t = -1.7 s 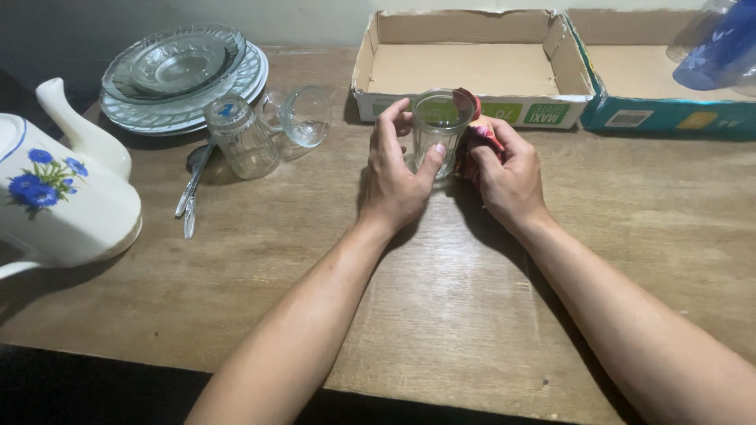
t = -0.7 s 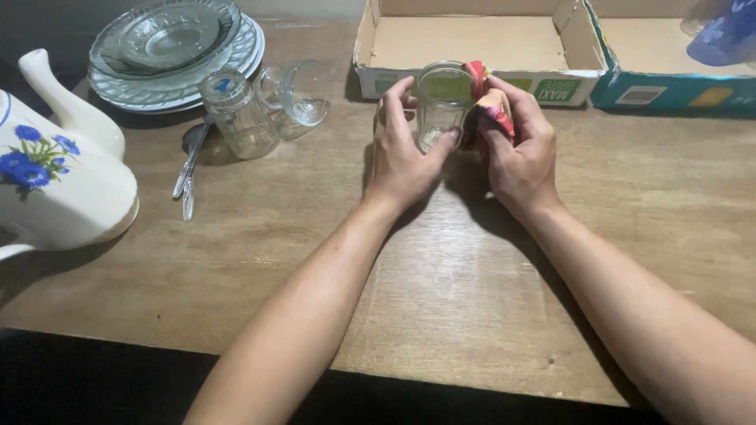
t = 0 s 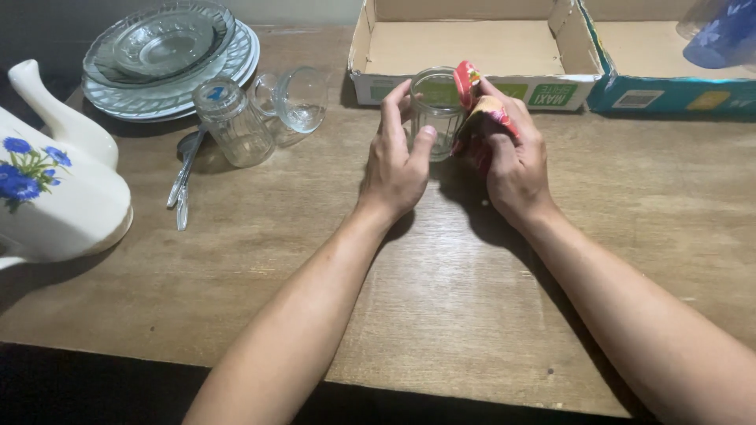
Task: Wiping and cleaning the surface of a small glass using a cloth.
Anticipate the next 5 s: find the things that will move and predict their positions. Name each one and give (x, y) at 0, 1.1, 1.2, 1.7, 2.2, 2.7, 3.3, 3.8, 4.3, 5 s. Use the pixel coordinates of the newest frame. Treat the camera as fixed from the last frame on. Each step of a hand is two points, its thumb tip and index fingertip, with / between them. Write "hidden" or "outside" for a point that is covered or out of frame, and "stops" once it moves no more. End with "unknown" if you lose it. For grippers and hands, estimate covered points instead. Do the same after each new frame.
left hand: (431, 128)/(414, 82) (444, 134)/(409, 84) (443, 134)/(411, 81) (444, 133)/(410, 86) (446, 136)/(412, 91) (444, 132)/(407, 84) (441, 125)/(419, 89) (453, 132)/(421, 93) (456, 130)/(420, 94) (450, 124)/(420, 90)
right hand: (480, 127)/(471, 80) (468, 119)/(476, 69) (468, 121)/(473, 74) (467, 121)/(475, 69) (472, 118)/(478, 69) (475, 117)/(479, 80) (475, 118)/(475, 89) (482, 120)/(477, 88) (480, 119)/(473, 90) (473, 124)/(463, 115)

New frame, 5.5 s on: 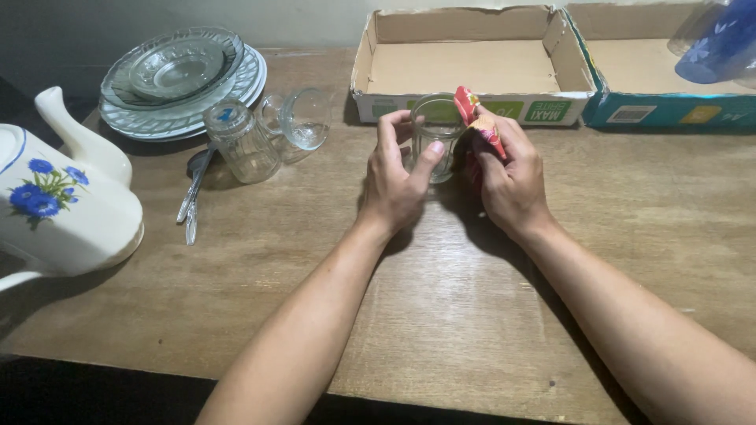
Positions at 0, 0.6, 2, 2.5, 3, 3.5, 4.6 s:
left hand: (443, 144)/(419, 114) (447, 145)/(419, 109) (439, 146)/(419, 110) (446, 147)/(414, 110) (442, 142)/(419, 110) (429, 143)/(414, 108) (442, 151)/(408, 102)
right hand: (471, 139)/(467, 107) (478, 135)/(473, 106) (471, 147)/(461, 127) stops

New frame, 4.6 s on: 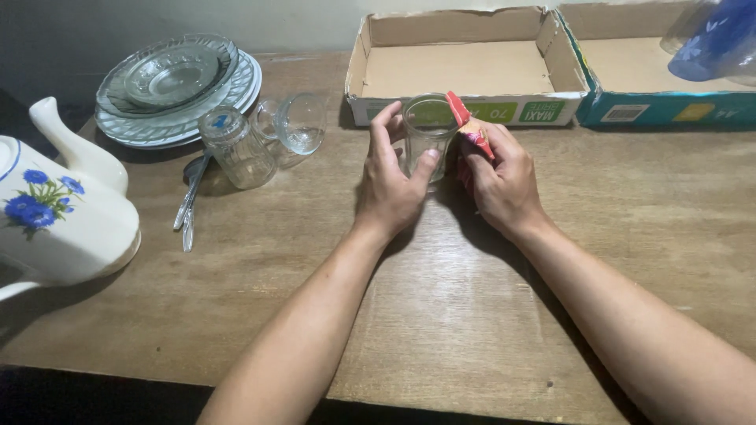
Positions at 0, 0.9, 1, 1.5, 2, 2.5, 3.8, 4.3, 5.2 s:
red floral cloth: (470, 132) (461, 140) (461, 139) (459, 141) (459, 140) (457, 140) (460, 139) (464, 136) (457, 142)
right hand: (465, 148)/(456, 124) (451, 147)/(445, 122) (451, 146)/(447, 121) (450, 147)/(447, 118) (452, 147)/(447, 115) (449, 149)/(446, 115) (448, 148)/(449, 112) (454, 145)/(453, 111) (444, 150)/(445, 115)

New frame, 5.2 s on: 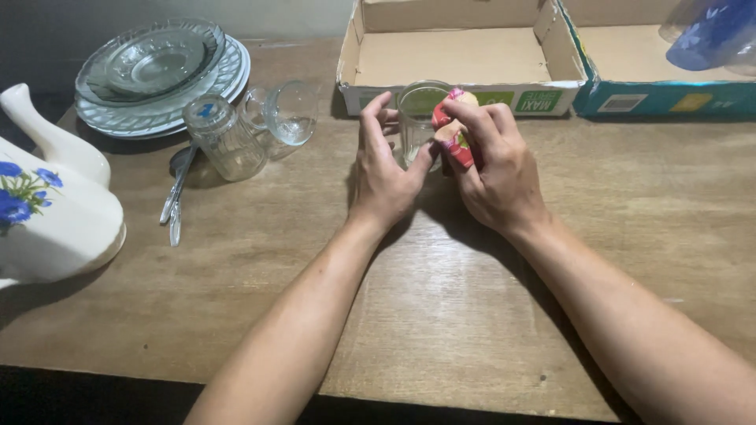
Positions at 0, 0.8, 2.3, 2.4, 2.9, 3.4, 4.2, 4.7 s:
small clear ribbed glass: (421, 128) (424, 129) (409, 155) (410, 153) (401, 136) (415, 152) (412, 145) (417, 138)
red floral cloth: (454, 130) (456, 129) (399, 153) (405, 146) (397, 171) (441, 127) (424, 145) (451, 134)
left hand: (432, 147)/(387, 97) (418, 145)/(394, 91) (410, 114)/(418, 97) (408, 111)/(425, 104) (373, 99)/(419, 115) (406, 110)/(445, 115) (389, 100)/(435, 109) (399, 103)/(435, 118)
right hand: (439, 139)/(440, 101) (445, 136)/(446, 102) (389, 200)/(385, 145) (405, 181)/(395, 128) (387, 208)/(375, 166) (426, 147)/(432, 95) (414, 172)/(412, 118) (432, 148)/(436, 113)

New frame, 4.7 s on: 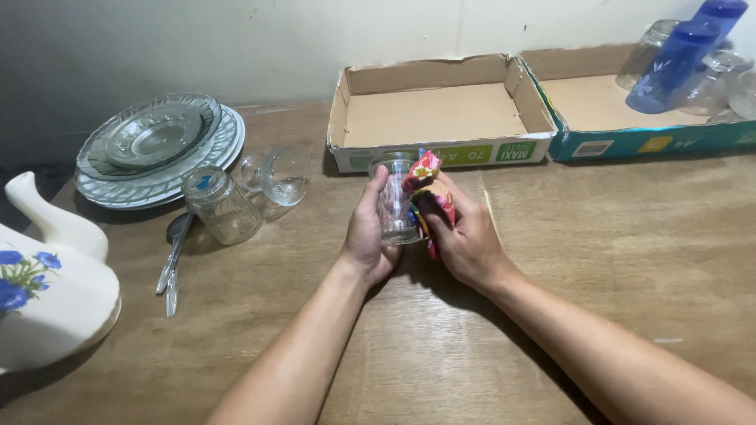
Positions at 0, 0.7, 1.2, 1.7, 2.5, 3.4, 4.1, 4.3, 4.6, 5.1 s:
small clear ribbed glass: (399, 198) (405, 208) (408, 217) (400, 209) (407, 216) (396, 211) (400, 211) (390, 209) (410, 221) hidden
red floral cloth: (430, 196) (440, 189) (444, 185) (414, 201) (442, 187) (427, 197) (430, 197) (389, 236) (450, 184) (390, 231)
left hand: (380, 170)/(415, 179) (381, 174)/(419, 183) (408, 180)/(416, 188) (371, 178)/(411, 183) (391, 182)/(422, 185) (369, 179)/(415, 189) (375, 177)/(421, 188) (363, 174)/(420, 185) (397, 184)/(431, 183) (355, 174)/(411, 175)
right hand: (413, 211)/(414, 177) (422, 199)/(418, 170) (410, 211)/(430, 162) (401, 232)/(405, 179) (407, 213)/(422, 165) (394, 233)/(407, 187) (401, 235)/(414, 175) (383, 271)/(371, 226) (421, 207)/(420, 195) (378, 271)/(379, 199)

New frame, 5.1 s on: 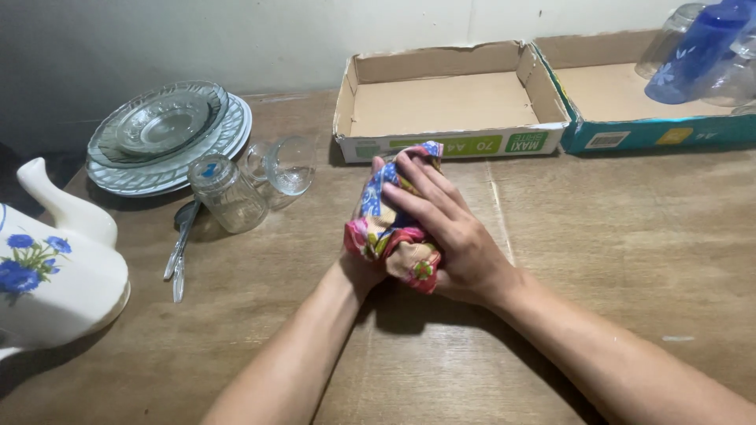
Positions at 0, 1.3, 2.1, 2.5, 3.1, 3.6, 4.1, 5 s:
red floral cloth: (395, 222) (429, 187) (451, 175) (451, 180) (450, 178) (399, 236) (451, 178) (423, 199)
left hand: (361, 164)/(419, 165) (380, 164)/(428, 172) (377, 169)/(428, 182) (393, 166)/(443, 181) (387, 164)/(441, 175) (388, 171)/(427, 175) (389, 171)/(433, 176) (394, 168)/(441, 172)
right hand: (382, 262)/(384, 189) (408, 214)/(425, 157) (422, 195)/(432, 158) (422, 203)/(440, 163) (422, 205)/(435, 159) (405, 284)/(389, 205) (425, 203)/(428, 188) (412, 226)/(419, 161)

